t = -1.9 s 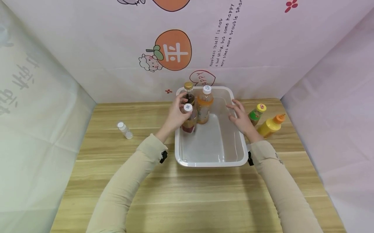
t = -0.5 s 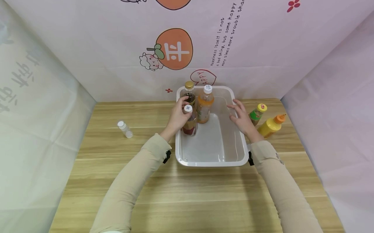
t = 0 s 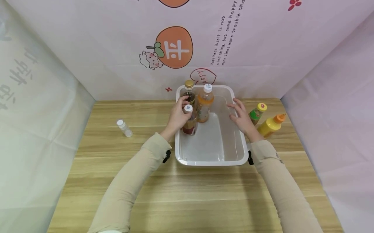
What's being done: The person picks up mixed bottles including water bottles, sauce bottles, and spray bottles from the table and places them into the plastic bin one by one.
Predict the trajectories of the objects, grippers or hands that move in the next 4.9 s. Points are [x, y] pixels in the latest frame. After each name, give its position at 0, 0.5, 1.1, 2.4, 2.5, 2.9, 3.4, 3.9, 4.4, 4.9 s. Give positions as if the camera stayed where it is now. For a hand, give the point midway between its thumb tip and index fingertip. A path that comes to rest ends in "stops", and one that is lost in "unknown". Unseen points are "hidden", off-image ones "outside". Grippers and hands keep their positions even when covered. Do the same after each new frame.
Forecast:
left hand: [193, 105] [194, 105] [194, 105] [158, 105] [154, 106] [140, 112] [126, 119] stops

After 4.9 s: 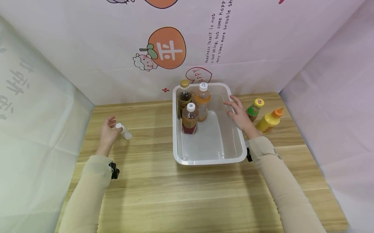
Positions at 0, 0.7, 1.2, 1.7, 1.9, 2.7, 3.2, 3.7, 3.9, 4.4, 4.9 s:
small clear bottle with white cap: [124, 131] [124, 132] [123, 129] [126, 122] [129, 120] [157, 114] [176, 110] [196, 110] [200, 110] [206, 112] [213, 116]
left hand: [121, 123] [122, 122] [120, 118] [123, 110] [127, 107] [156, 98] [179, 94] [204, 95] [209, 96] [214, 99] [222, 103]

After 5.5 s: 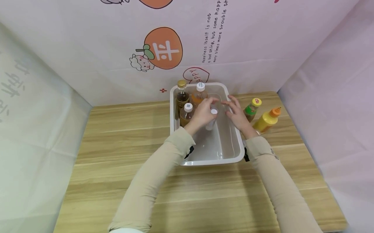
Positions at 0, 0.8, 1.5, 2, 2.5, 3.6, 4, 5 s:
left hand: [221, 108] [220, 115] [221, 116] [223, 117] [223, 116] [226, 103] [204, 88] [180, 101]

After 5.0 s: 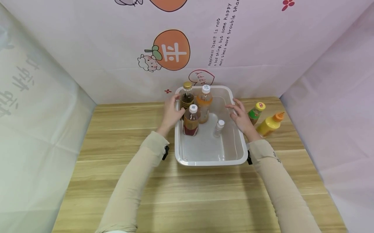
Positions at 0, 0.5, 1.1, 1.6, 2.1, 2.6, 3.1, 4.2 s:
left hand: [185, 102] [188, 107] [189, 110] stops
right hand: [232, 110] [232, 110] [233, 110] [232, 109] [236, 105] [260, 100] [262, 103] [263, 103]

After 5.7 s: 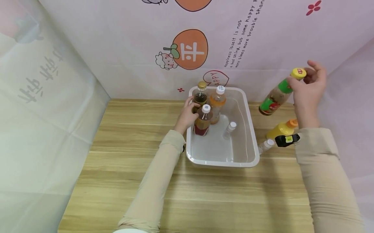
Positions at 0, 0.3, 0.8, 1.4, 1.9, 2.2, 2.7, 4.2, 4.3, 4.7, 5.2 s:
green-label sauce bottle with yellow cap: [279, 95] [272, 90] [253, 86] [237, 93] [235, 98] [233, 101] [230, 108] [228, 111] stops
right hand: [301, 70] [294, 62] [271, 58] [250, 68] [247, 76] [246, 81] [242, 90] [239, 95] stops

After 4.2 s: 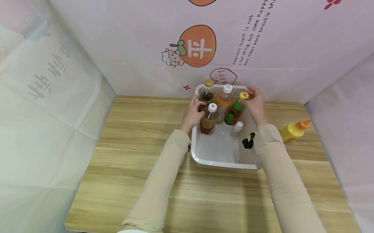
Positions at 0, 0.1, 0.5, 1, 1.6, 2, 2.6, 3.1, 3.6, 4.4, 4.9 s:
yellow squeeze bottle with orange nozzle: [293, 131] [293, 131] [293, 131] [293, 131] [293, 131] [293, 131] [293, 131] [293, 131] [293, 131] [287, 134] [286, 134]
right hand: [248, 94] [248, 94] [247, 93] [246, 93] [263, 85] [278, 88] [301, 97] [314, 106] [317, 115] [311, 121] [307, 123]

